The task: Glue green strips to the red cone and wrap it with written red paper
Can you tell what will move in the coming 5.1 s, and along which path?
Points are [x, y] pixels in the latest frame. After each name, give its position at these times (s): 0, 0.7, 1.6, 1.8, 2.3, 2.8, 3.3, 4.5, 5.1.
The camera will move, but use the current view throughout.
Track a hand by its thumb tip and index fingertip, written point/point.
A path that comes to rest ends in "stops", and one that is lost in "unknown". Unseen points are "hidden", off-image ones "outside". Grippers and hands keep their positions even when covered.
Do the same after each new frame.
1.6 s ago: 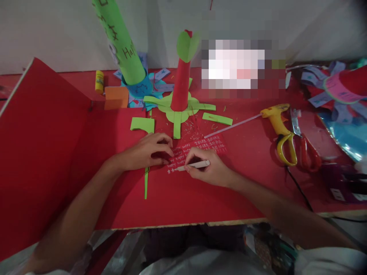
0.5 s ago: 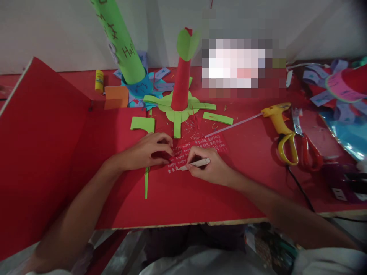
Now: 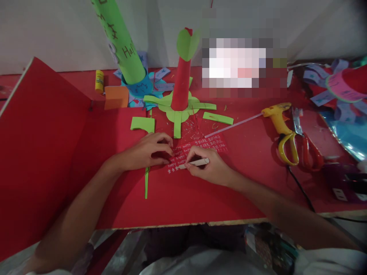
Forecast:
white pen: [195, 163] [198, 161] [199, 160] [198, 161] [199, 160] [198, 161] [198, 160] [202, 155] [202, 155]
left hand: [168, 161]/[171, 158] [168, 160]/[172, 158] [168, 160]/[171, 158] [168, 160]/[171, 158] [168, 161]/[171, 158] [168, 161]/[171, 158] [168, 161]/[171, 158] [169, 160]/[183, 163] [170, 161]/[184, 164]
right hand: [189, 167]/[191, 166] [190, 164]/[195, 163] [192, 163]/[196, 164] [191, 163]/[196, 164] [191, 163]/[196, 163] [191, 163]/[195, 163] [190, 161]/[196, 162] [192, 157]/[197, 159] [192, 156]/[197, 158]

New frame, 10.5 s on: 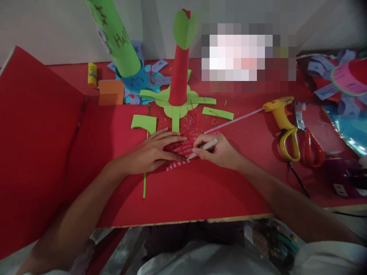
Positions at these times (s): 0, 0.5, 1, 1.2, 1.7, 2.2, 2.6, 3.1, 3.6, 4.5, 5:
white pen: [203, 149] [206, 145] [215, 148] [214, 151] [214, 150] [214, 151] [214, 151] [215, 150] [214, 150] [214, 150] [223, 144]
left hand: [167, 158]/[183, 160] [168, 158]/[183, 160] [170, 157]/[186, 160] [169, 157]/[189, 156] [168, 159]/[191, 157] [169, 157]/[189, 160] [169, 158]/[190, 160] [169, 157]/[189, 160] [169, 157]/[189, 159] [170, 158]/[189, 160] [172, 157]/[190, 152]
right hand: [191, 150]/[197, 153] [196, 143]/[201, 149] [203, 153]/[201, 153] [202, 157]/[204, 155] [203, 156]/[206, 154] [203, 156]/[206, 155] [202, 156]/[204, 155] [203, 157]/[206, 156] [202, 156]/[204, 155] [204, 155]/[205, 155] [207, 145]/[210, 147]

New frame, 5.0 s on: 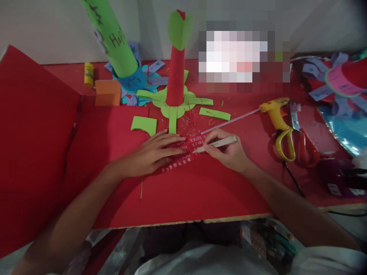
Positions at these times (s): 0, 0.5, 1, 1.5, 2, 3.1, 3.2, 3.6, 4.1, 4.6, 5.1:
white pen: [216, 144] [218, 132] [227, 123] [235, 123] [229, 135] stops
red paper strip with white writing: [188, 147] [187, 150] [186, 148] [183, 148] [185, 149] [182, 136] [184, 134] [191, 133] [191, 157] [180, 124] [180, 102]
left hand: [169, 158]/[187, 153] [172, 143]/[168, 140] [170, 146]/[162, 144] [167, 137]/[167, 137] [176, 149]/[182, 139] [161, 132]/[161, 124] [160, 131]/[160, 124] [163, 139]/[162, 135] [160, 148]/[158, 154] [150, 115]/[154, 119] [171, 84]/[174, 59]
right hand: [204, 145]/[206, 148] [215, 133]/[204, 126] [231, 125]/[216, 125] [209, 138]/[196, 131] [192, 151]/[185, 139] [211, 133]/[211, 132] [214, 129]/[217, 130] [225, 120]/[226, 120] [221, 136]/[220, 136] [212, 108]/[208, 109] [193, 88]/[196, 86]

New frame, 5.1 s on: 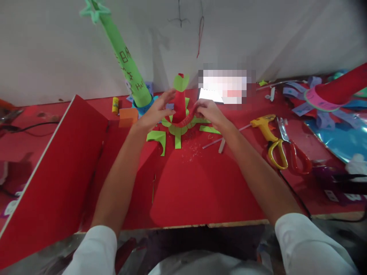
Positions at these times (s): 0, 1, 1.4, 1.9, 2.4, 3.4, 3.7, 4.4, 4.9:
red paper strip with white writing: [185, 122] [200, 140] [207, 148] [202, 138] [203, 139] [188, 141] [188, 141] [189, 139] [190, 136]
red cone with green base and heart: [179, 107] [188, 128] [188, 130] [188, 129] [188, 129] [188, 129] [190, 127] stops
left hand: [178, 110]/[179, 94] [192, 127]/[185, 111] [175, 161]/[186, 148] [178, 158]/[184, 144] [194, 183]/[199, 155] [174, 127]/[182, 125] [180, 128]/[185, 119] [188, 145]/[194, 126] [193, 142]/[193, 120]

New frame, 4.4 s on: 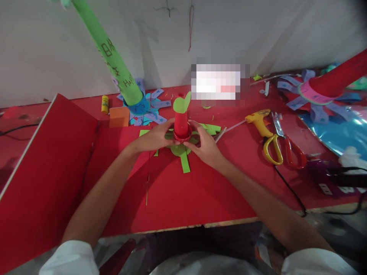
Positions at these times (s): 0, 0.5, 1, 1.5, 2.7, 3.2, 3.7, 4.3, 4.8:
red paper strip with white writing: [182, 138] [183, 135] [183, 135] [183, 134] [175, 156] [166, 157] [195, 133] [190, 127] [188, 124]
red cone with green base and heart: [181, 125] [182, 122] [182, 122] [181, 123] [177, 132] [169, 128] [172, 124] [175, 121] [181, 124]
left hand: [181, 144]/[187, 124] [186, 141]/[186, 118] [184, 141]/[184, 122] [184, 141]/[184, 125] [184, 135]/[186, 116] [184, 130]/[185, 111] unknown
right hand: [183, 142]/[187, 121] [183, 139]/[186, 119] [187, 135]/[186, 123] [187, 135]/[188, 125] [193, 135]/[190, 132] [191, 136]/[191, 126] [195, 135]/[192, 131] [196, 135]/[195, 129] [195, 137]/[194, 134]

